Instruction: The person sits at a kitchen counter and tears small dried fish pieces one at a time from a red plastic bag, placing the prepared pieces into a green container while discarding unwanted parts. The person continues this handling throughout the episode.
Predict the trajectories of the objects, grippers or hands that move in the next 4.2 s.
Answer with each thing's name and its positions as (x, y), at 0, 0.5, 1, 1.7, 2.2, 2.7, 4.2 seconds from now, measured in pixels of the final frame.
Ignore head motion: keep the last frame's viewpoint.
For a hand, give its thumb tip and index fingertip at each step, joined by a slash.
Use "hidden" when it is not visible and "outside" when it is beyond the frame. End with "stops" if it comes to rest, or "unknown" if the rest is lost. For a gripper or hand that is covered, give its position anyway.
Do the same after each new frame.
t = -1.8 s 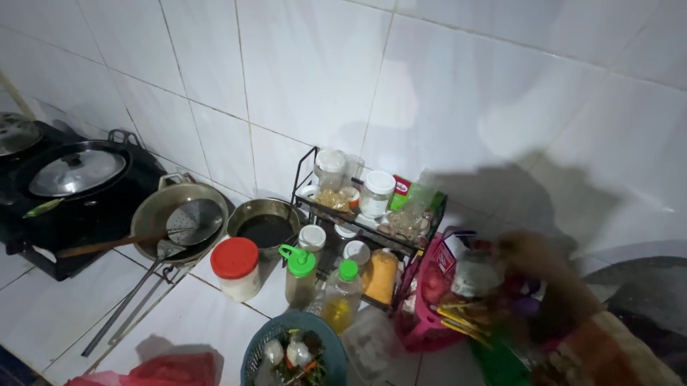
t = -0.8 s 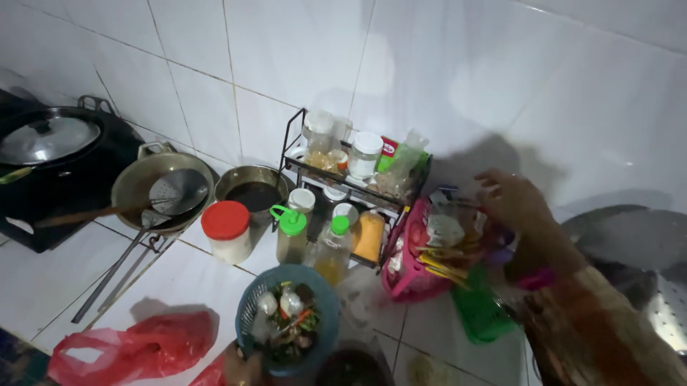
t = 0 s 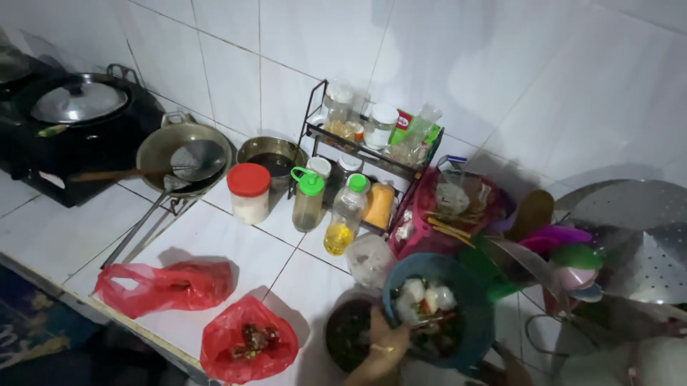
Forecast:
teal plastic colander: (438, 311) (446, 301) (452, 328) (455, 303) stops
light green rectangular container: hidden hidden hidden outside outside (437, 363) (290, 284)
red plastic bag of dried fish: (167, 286) (167, 286) (167, 286) (167, 286) (167, 286) (167, 286) (204, 287)
left hand: (410, 320)/(387, 303) (419, 304)/(403, 297) (431, 338)/(410, 325) (408, 325)/(410, 328) (261, 350)/(255, 334) (203, 328)/(190, 316) (187, 316)/(172, 290)
right hand: (462, 378)/(467, 361) (427, 363)/(439, 348) unknown

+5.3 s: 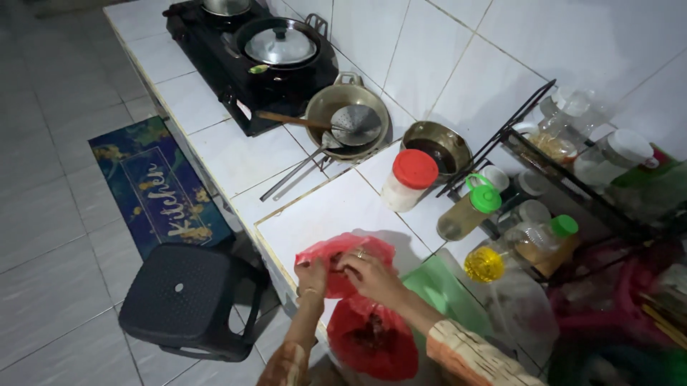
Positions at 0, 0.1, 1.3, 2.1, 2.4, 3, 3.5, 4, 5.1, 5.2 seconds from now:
small dried fish: hidden hidden (371, 279) (384, 328) (383, 330) (381, 326) (383, 325) (380, 333) (382, 328) (384, 327)
left hand: (317, 257)/(308, 262) (325, 254)/(299, 251) (363, 280)/(361, 274) (385, 325)/(386, 326) (383, 327)/(388, 330) (373, 319)/(382, 320) (380, 320)/(383, 318) (375, 328)/(380, 328) (381, 328)/(380, 326) (382, 328)/(382, 326)
right hand: (353, 271)/(344, 263) (364, 274)/(353, 245) (373, 280)/(377, 270) (392, 317)/(387, 308) (396, 318)/(388, 312) (390, 331)/(385, 323) (395, 340)/(397, 325) (390, 340)/(390, 325) stops

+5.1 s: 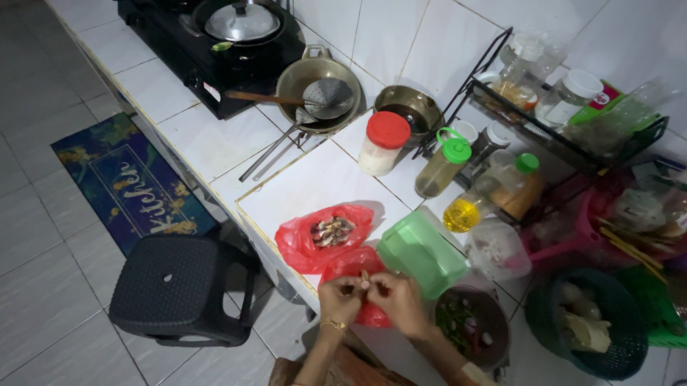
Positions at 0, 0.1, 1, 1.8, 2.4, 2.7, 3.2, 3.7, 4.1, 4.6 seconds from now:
small dried fish: (364, 281) (366, 280) (374, 274) (379, 283) (415, 247) (413, 246) (414, 246) (402, 244) (413, 252) (423, 246)
left hand: (364, 282)/(363, 281) (364, 281)/(365, 280) (370, 275)/(369, 275) (368, 268)/(374, 274) (412, 246)/(400, 236) (417, 245)/(404, 235) (412, 242)/(399, 239) (420, 243)/(406, 238) (414, 250)/(415, 251) (418, 251)/(417, 249)
right hand: (371, 287)/(371, 279) (373, 286)/(371, 278) (378, 278)/(378, 269) (419, 261)/(409, 260) (422, 250)/(418, 249) (420, 247)/(422, 249) (425, 249)/(423, 244) (431, 250)/(429, 258) (435, 257)/(438, 250) (427, 255)/(426, 250)

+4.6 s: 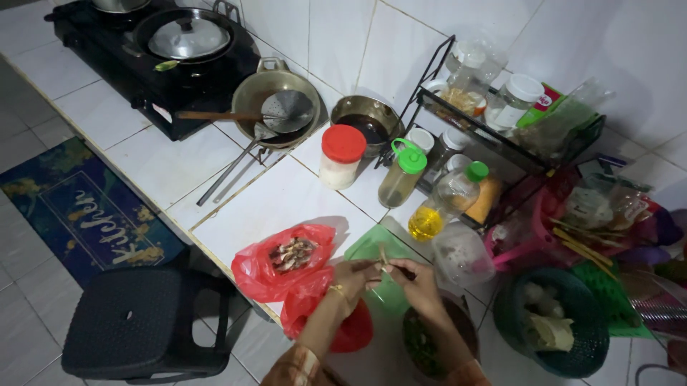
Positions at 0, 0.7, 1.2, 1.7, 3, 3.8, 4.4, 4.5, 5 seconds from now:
small dried fish: (383, 261) (335, 276) (322, 293) (323, 295) (317, 304) (320, 301) (327, 301) (328, 300) (318, 298)
left hand: (378, 266)/(378, 263) (332, 285)/(327, 278) (322, 294)/(321, 292) (320, 296)/(320, 294) (313, 302)/(312, 295) (316, 303)/(308, 291) (316, 305)/(307, 294) (315, 304)/(301, 293) (307, 303)/(287, 295)
right hand: (388, 269)/(387, 263) (338, 279)/(342, 271) (327, 297)/(328, 287) (327, 299)/(328, 286) (322, 304)/(326, 292) (325, 302)/(329, 295) (335, 302)/(336, 295) (341, 300)/(341, 294) (336, 303)/(339, 296)

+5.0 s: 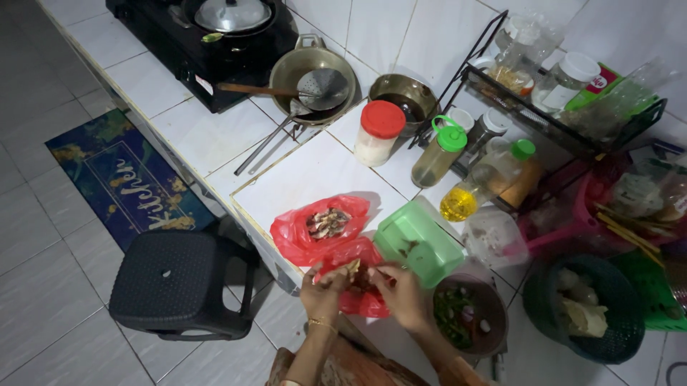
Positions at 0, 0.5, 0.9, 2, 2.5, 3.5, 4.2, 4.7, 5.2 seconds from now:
small dried fish: (353, 269) (370, 266) (367, 266) (408, 244) (417, 237) hidden hidden hidden hidden
small dried fish: hidden hidden hidden hidden hidden (338, 217) (360, 255) (362, 266) (364, 273)
left hand: (343, 272)/(323, 264) (366, 274)/(351, 257) (364, 275)/(347, 261) (405, 244)/(386, 225) (409, 235)/(387, 221) (310, 262)/(293, 251) (358, 263)/(348, 252) (362, 271)/(343, 256) (362, 273)/(343, 259)
right hand: (372, 274)/(375, 267) (375, 268)/(370, 258) (380, 272)/(375, 264) (417, 235)/(413, 237) (437, 229)/(432, 234) (342, 224)/(338, 222) (364, 257)/(362, 247) (368, 274)/(368, 261) (370, 274)/(367, 263)

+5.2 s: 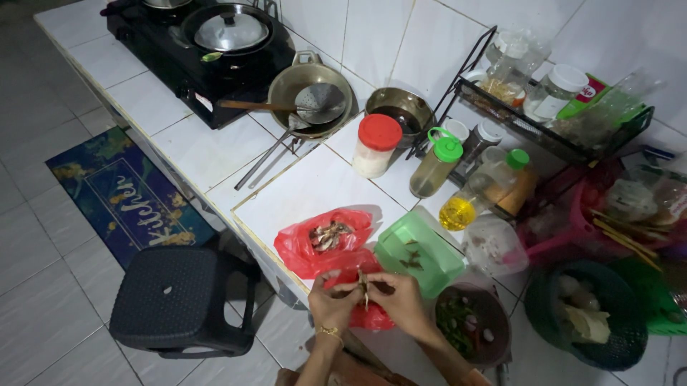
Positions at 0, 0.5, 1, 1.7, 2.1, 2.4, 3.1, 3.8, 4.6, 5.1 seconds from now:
small dried fish: (363, 286) (367, 288) (384, 288) (420, 274) (388, 281) (373, 272) (367, 274) (366, 278) (368, 273) (366, 271)
left hand: (361, 287)/(341, 273) (360, 284)/(342, 270) (360, 283)/(344, 271) (413, 261)/(406, 244) (385, 267)/(372, 257) (368, 269)/(355, 264) (364, 270)/(349, 269) (354, 269)/(339, 268) (375, 281)/(357, 257) (367, 285)/(351, 252)
right hand: (369, 287)/(366, 277) (372, 286)/(368, 274) (394, 279)/(387, 273) (431, 275)/(426, 267) (399, 278)/(401, 270) (378, 281)/(380, 269) (373, 278)/(376, 269) (416, 260)/(415, 255) (374, 273)/(376, 262) (371, 272)/(376, 265)

